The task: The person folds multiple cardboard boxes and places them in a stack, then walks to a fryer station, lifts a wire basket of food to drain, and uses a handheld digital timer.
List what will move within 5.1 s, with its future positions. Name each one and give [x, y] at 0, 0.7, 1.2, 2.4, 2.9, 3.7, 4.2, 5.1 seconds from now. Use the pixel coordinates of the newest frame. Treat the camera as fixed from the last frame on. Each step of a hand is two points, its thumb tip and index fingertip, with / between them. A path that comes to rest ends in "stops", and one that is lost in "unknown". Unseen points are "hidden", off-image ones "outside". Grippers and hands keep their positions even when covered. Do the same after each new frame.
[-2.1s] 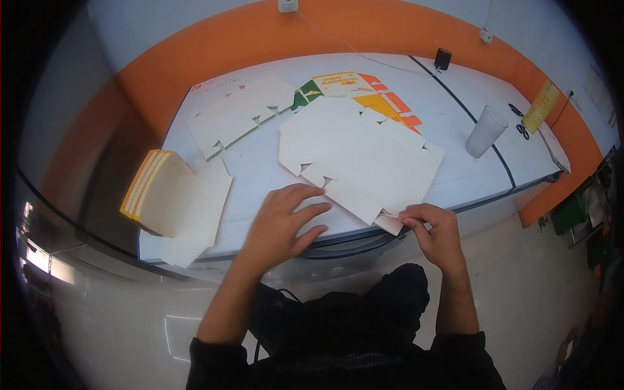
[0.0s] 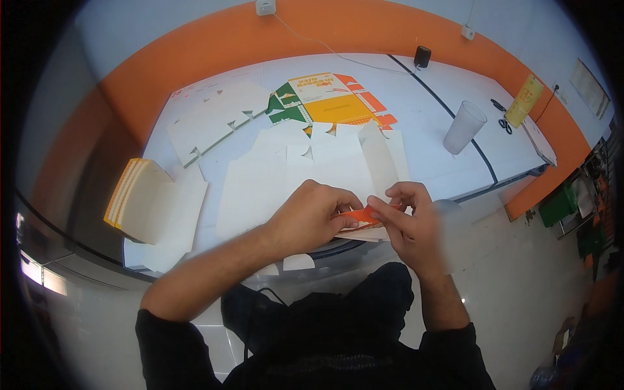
yellow, green and orange cardboard box: [317, 190] [312, 179] [327, 157] [282, 146] [283, 147] [261, 112] [252, 145] [261, 143]
left hand: [352, 221]/[355, 206] [340, 217]/[343, 199] [338, 152]/[335, 139] [273, 161]/[273, 137] [292, 176]/[298, 156] [299, 157]/[308, 137] [292, 158]/[299, 113] [308, 165]/[259, 120]
right hand: [383, 213]/[371, 196] [373, 220]/[362, 196] [365, 221]/[377, 203] [341, 214]/[327, 201] [348, 205]/[329, 187] [344, 206]/[365, 150] [362, 168]/[352, 153] [347, 192]/[334, 190]

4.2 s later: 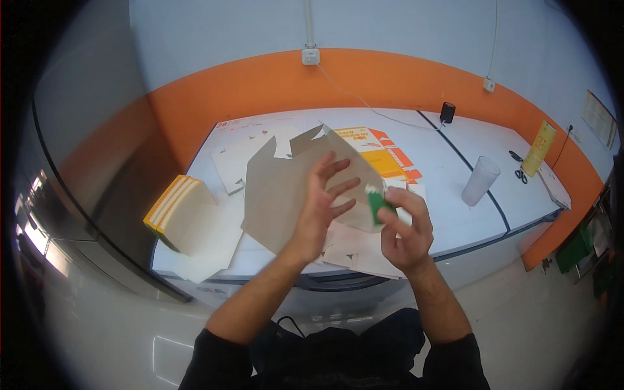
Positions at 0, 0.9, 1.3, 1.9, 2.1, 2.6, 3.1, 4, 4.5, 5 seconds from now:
yellow, green and orange cardboard box: [307, 185] [314, 185] [333, 183] [336, 196] [338, 200] [380, 195] [371, 218] [355, 191] [241, 205] [245, 214]
nested stack of folded cardboard boxes: [187, 216] [187, 216] [187, 216] [187, 216] [187, 216] [187, 216] [187, 216] [187, 216] [184, 217] [191, 234]
left hand: [343, 198]/[346, 165] [349, 207]/[313, 166] [353, 212]/[327, 176] [353, 223]/[358, 201] [356, 227]/[362, 214] [357, 231]/[365, 232] [370, 250]/[369, 247] [251, 243]/[225, 216] [138, 239]/[143, 229] [145, 240]/[171, 257]
right hand: [391, 213]/[385, 200] [377, 232]/[369, 228] [376, 226]/[365, 216] [377, 223]/[390, 185] [374, 229]/[382, 189] [387, 192]/[387, 162] [386, 228]/[369, 214] [367, 247]/[400, 206] [267, 229]/[270, 212] [270, 239]/[270, 221]

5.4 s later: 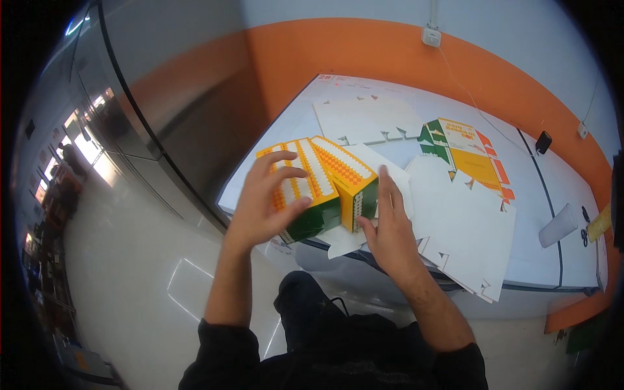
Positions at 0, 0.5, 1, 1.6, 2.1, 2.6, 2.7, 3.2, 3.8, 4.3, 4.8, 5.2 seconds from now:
yellow, green and orange cardboard box: [351, 182] [351, 173] [344, 173] [341, 177] [339, 178] [316, 173] stops
nested stack of folded cardboard boxes: [297, 190] [291, 184] [286, 183] [289, 184] [292, 193] [277, 180] [278, 180] [277, 177] stops
left hand: [301, 193]/[296, 176] [333, 203]/[334, 190] [328, 206]/[334, 191] [331, 206]/[331, 190] [302, 195]/[290, 164] [262, 177]/[263, 164] [264, 175]/[266, 162] [263, 172]/[264, 160] [250, 165]/[254, 151] [264, 152]/[272, 145] [260, 154]/[271, 157] [263, 151]/[275, 156]
right hand: [366, 216]/[386, 170] [353, 202]/[351, 179] [345, 203]/[347, 176] [347, 218]/[350, 200] [346, 225]/[342, 213] [315, 219]/[311, 214] [315, 214]/[312, 210] [323, 224]/[331, 221] [314, 221]/[317, 203] [329, 156]/[332, 152] [318, 152]/[323, 149] [318, 152]/[319, 150]

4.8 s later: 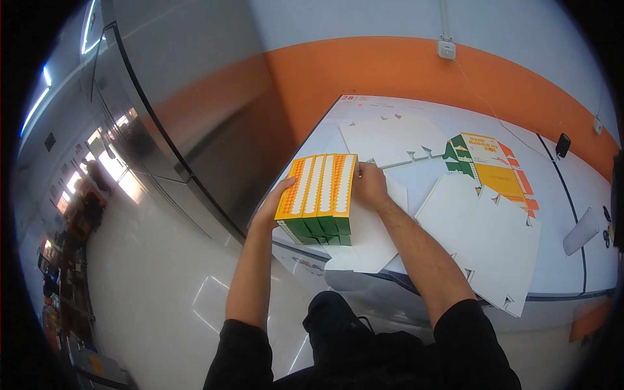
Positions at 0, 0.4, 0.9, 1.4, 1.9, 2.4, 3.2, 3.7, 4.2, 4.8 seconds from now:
nested stack of folded cardboard boxes: [308, 200] [309, 198] [313, 197] [313, 198] [310, 190] [311, 187] [310, 187] [310, 187] hidden hidden
left hand: [292, 178]/[302, 181] [294, 176]/[306, 180] [305, 170]/[316, 158] [301, 168]/[310, 160] [295, 162]/[295, 150] [306, 174]/[307, 157] [272, 226]/[247, 208] unknown
right hand: [348, 175]/[353, 172] [348, 175]/[349, 173] [344, 168]/[343, 160] [345, 172]/[340, 168] [350, 166]/[349, 163] [343, 161]/[345, 154] [420, 338]/[419, 331] [402, 331]/[400, 323] [270, 306]/[273, 304] [193, 279]/[198, 276]

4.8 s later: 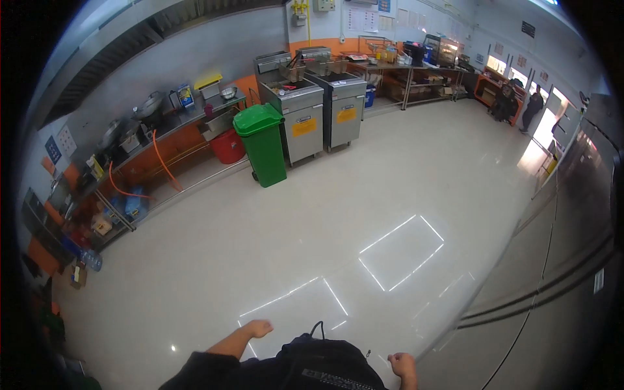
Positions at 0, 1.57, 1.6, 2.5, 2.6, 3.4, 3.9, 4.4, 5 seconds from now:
red-handled wire fry basket with food: [292, 74] [292, 74] [292, 74] [277, 77] [277, 77] [280, 74] [280, 75] [279, 79] [279, 85]
left hand: [274, 329]/[270, 328] [278, 215]/[280, 219] [279, 215]/[280, 219] [263, 167]/[265, 168] [266, 173]/[269, 173] [266, 159]/[266, 163] [268, 164]/[268, 167] stops
right hand: [388, 357]/[392, 358] [336, 115]/[339, 116] [328, 106]/[330, 106] [295, 93]/[297, 94] [294, 92]/[295, 93] stops

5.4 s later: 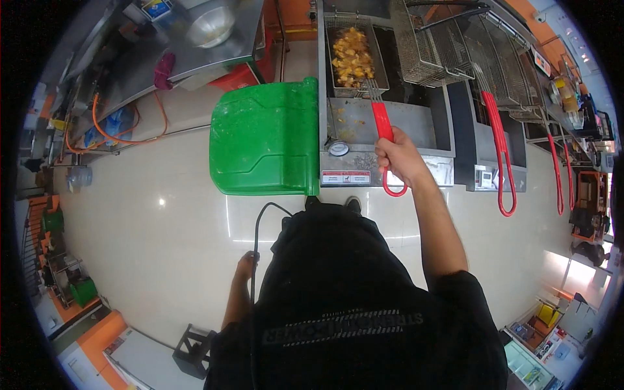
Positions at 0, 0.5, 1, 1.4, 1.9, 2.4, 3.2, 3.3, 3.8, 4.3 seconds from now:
steel fryer cabinet door with yellow label: [364, 181] [364, 181] [364, 181] [366, 182] [367, 178] [346, 204] [346, 221] [346, 220] [343, 225] [341, 225]
left hand: [257, 254]/[258, 255] [252, 260]/[256, 260] [316, 313]/[313, 309] [311, 344]/[310, 343] [311, 345]/[308, 342] [312, 329]/[312, 327] [343, 334]/[342, 333] [342, 330]/[340, 329] [333, 319]/[332, 317] [332, 324]/[331, 323]
right hand: [375, 143]/[379, 136] [390, 163]/[389, 149] [433, 193]/[418, 193] [426, 168]/[416, 167] [418, 163]/[408, 165] [387, 232]/[381, 239] [376, 246]/[378, 252] [378, 246]/[379, 253] [370, 254]/[373, 264] [363, 258]/[372, 261]

